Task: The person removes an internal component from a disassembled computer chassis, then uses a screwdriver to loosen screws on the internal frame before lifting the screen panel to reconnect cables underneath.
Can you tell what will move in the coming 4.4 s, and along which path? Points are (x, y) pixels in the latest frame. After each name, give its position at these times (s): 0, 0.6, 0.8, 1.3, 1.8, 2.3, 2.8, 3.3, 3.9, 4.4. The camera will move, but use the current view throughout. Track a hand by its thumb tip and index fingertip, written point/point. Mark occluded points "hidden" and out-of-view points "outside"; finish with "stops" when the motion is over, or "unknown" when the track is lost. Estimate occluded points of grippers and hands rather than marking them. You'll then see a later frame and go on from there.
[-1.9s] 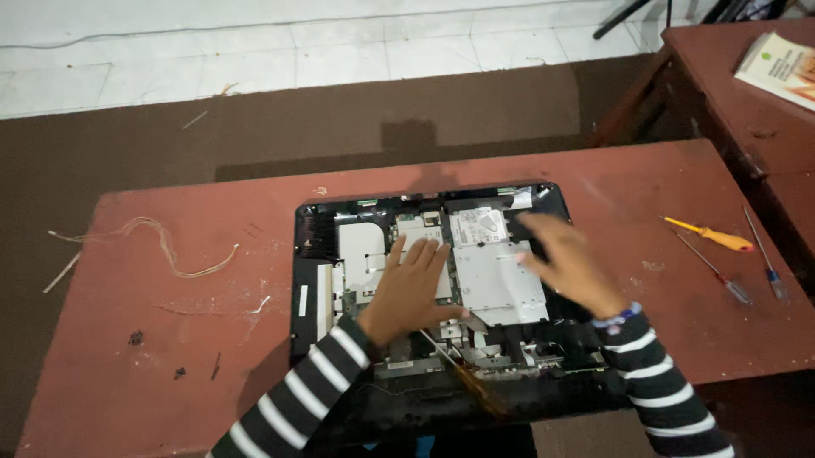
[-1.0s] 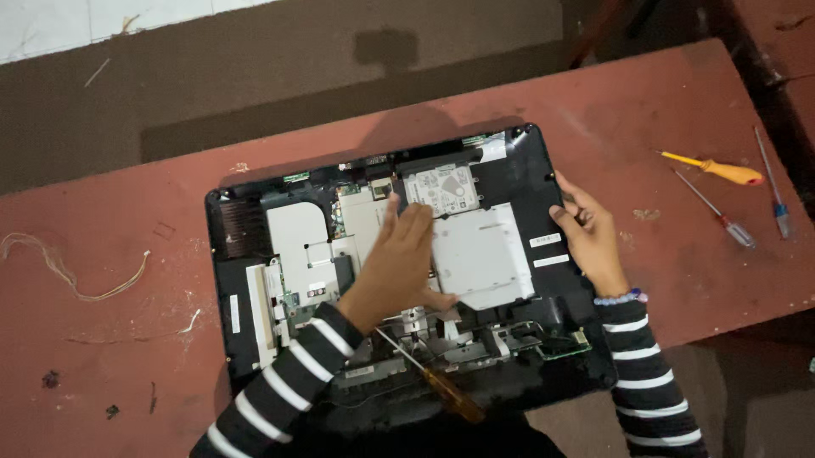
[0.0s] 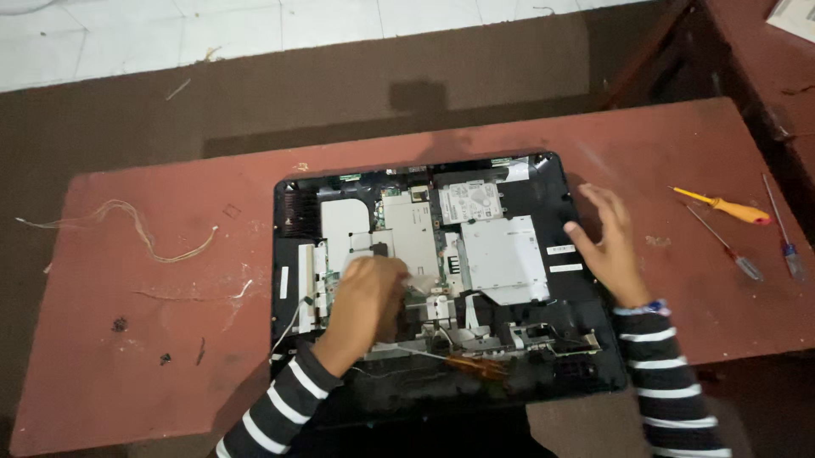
long screwdriver with translucent amber handle: (451, 360) (451, 360) (451, 360) (451, 360) (451, 360) (451, 360) (451, 360) (447, 356) (583, 294) (543, 190)
flat silver optical drive: (503, 260) (498, 259) (491, 258) stops
grey display cable with flat connector: (410, 280) (391, 260) (391, 259) (392, 259) (392, 260) (391, 262) (400, 260) (401, 249) stops
left hand: (401, 284)/(405, 276) (388, 263)/(392, 255) (389, 262)/(392, 256) (388, 264)/(392, 256) (390, 263)/(393, 261) (392, 263)/(391, 259) (386, 269)/(387, 261) (410, 230)/(400, 230) (412, 225)/(418, 218) (380, 201)/(387, 212)
right hand: (564, 232)/(573, 195) (488, 295)/(493, 240) (479, 293)/(492, 242) (470, 297)/(474, 230) (479, 289)/(495, 236) (473, 283)/(470, 228) (466, 348)/(458, 313) (459, 377)/(453, 357) (602, 318)/(585, 302) (598, 177)/(609, 174)

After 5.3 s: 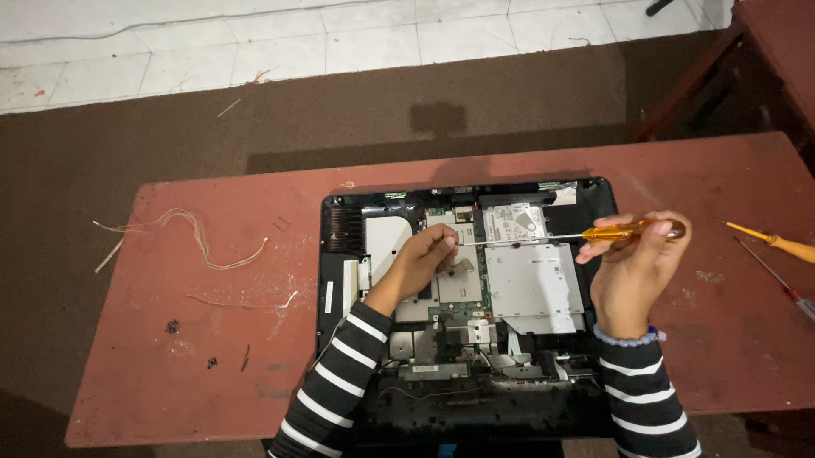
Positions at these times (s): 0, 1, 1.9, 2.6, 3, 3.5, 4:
long screwdriver with translucent amber handle: (583, 235) (580, 234) (601, 243) (540, 255) (508, 250) stops
left hand: (452, 238)/(452, 252) (452, 236)/(453, 250) (477, 269)/(479, 241) (481, 291)/(477, 241) (484, 303)/(477, 239) stops
right hand: (666, 224)/(652, 217) (654, 224)/(653, 219) (642, 228)/(713, 222) (558, 253)/(618, 242) (510, 253)/(558, 233) (509, 248)/(557, 231) (515, 239)/(559, 229)

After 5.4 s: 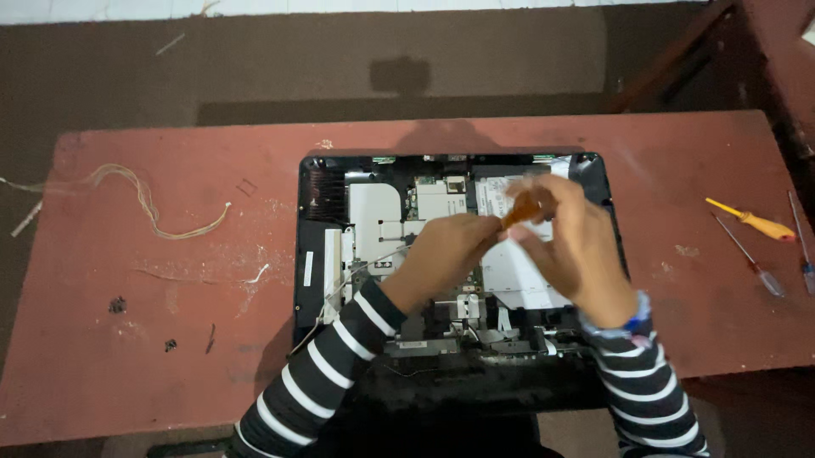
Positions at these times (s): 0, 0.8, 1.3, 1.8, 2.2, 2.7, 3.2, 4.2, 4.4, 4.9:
long screwdriver with translucent amber handle: (512, 219) (523, 203) (533, 199) (544, 207) (522, 204) (538, 217) (539, 220) (612, 267) (514, 327) (504, 338)
grey display cable with flat connector: (379, 258) (379, 258) (379, 258) (379, 258) (379, 258) (379, 258) (379, 258) (423, 246) (435, 235) (462, 238)
left hand: (501, 238)/(500, 229) (512, 224)/(524, 206) (522, 212)/(533, 193) (548, 221)/(549, 204) (536, 219)/(525, 198) (530, 215)/(535, 185) (535, 226)/(541, 200) (425, 260)/(415, 234) (434, 251)/(426, 228) (453, 248)/(456, 247)
right hand: (499, 229)/(530, 184) (543, 213)/(525, 174) (563, 207)/(542, 176) (566, 223)/(552, 189) (549, 222)/(538, 178) (554, 235)/(546, 186) (547, 238)/(537, 199) (676, 272)/(680, 270) (563, 339)/(575, 327) (699, 382)/(720, 361)

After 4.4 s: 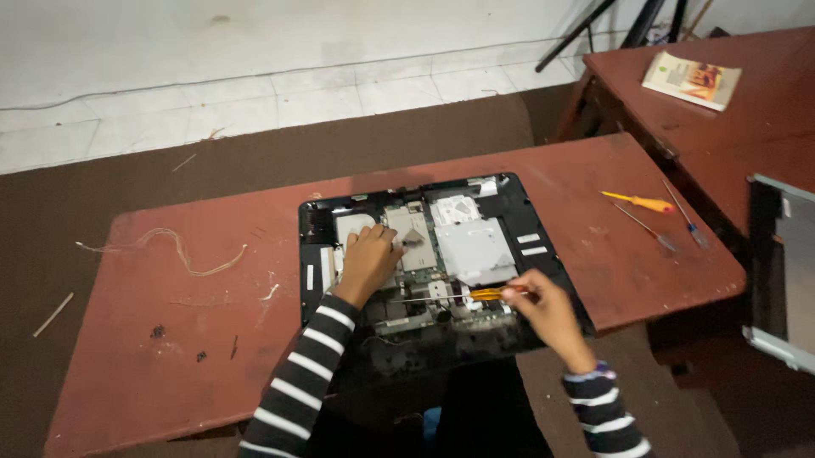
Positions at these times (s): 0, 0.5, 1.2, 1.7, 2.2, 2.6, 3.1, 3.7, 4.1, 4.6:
long screwdriver with translucent amber handle: (471, 295) (467, 309) (521, 208) (453, 200) (443, 203) (437, 195) (440, 197) (476, 216) (475, 291) (462, 294)
silver metal-backed screen panel: (784, 274) (784, 274) (784, 274) (784, 274) (784, 274) (784, 274) (784, 274) (784, 274) (784, 274) outside
grey display cable with flat connector: (402, 243) (425, 240) (388, 218) (378, 219) (376, 220) (374, 221) (374, 222) (376, 213) (391, 214) (390, 238)
left hand: (401, 251)/(393, 236) (415, 245)/(417, 244) (394, 228)/(398, 238) (400, 234)/(399, 237) (399, 234)/(398, 237) (397, 233)/(398, 237) (397, 233)/(398, 238) (391, 230)/(391, 233) (388, 229)/(389, 233) (376, 240)/(371, 249)
right hand: (505, 291)/(512, 282) (605, 298)/(617, 281) (544, 186)/(546, 183) (463, 170)/(472, 168) (449, 175)/(457, 172) (441, 181)/(442, 170) (441, 173)/(474, 170) (502, 198)/(503, 204) (499, 290)/(501, 279) outside

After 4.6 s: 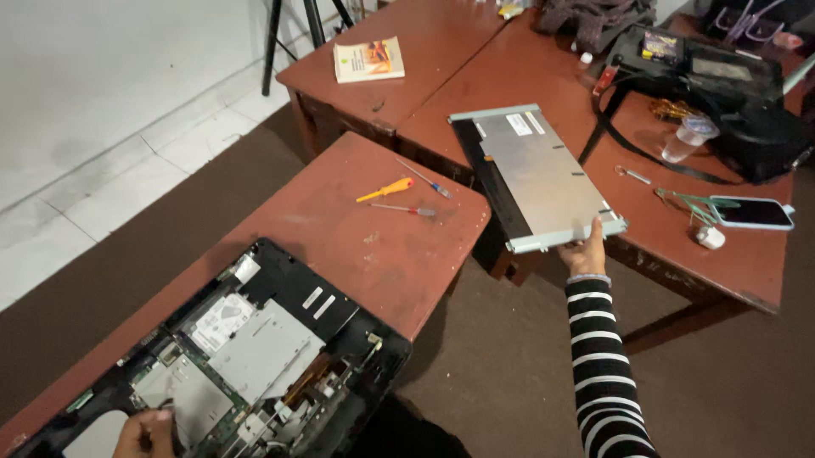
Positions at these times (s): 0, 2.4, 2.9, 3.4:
silver metal-backed screen panel: (537, 178) (76, 294) (93, 322) (33, 340)
grey display cable with flat connector: (166, 406) hidden outside outside
left hand: (165, 405)/(168, 416) outside outside outside
right hand: (596, 214)/(586, 216) (273, 160)/(285, 167) (289, 186)/(288, 184) unknown

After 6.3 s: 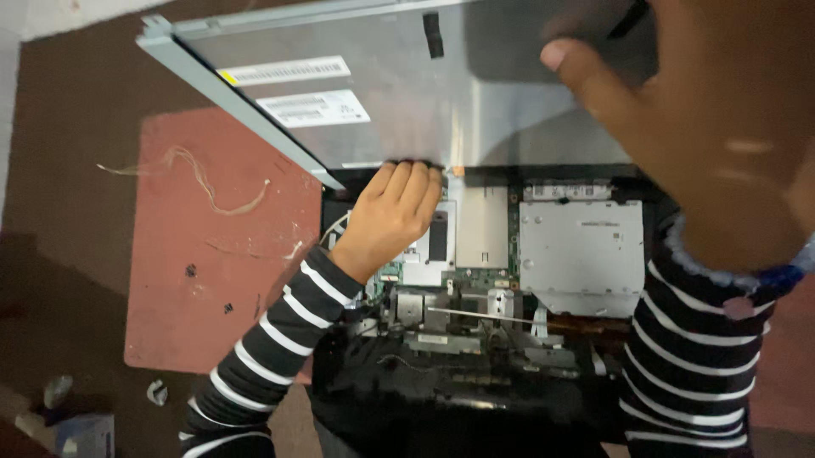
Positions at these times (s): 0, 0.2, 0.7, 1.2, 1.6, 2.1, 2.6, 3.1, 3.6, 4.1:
silver metal-backed screen panel: hidden (473, 87) (482, 85) (492, 84) (501, 83) (505, 82) (504, 80) (504, 79) (505, 82) (514, 82)

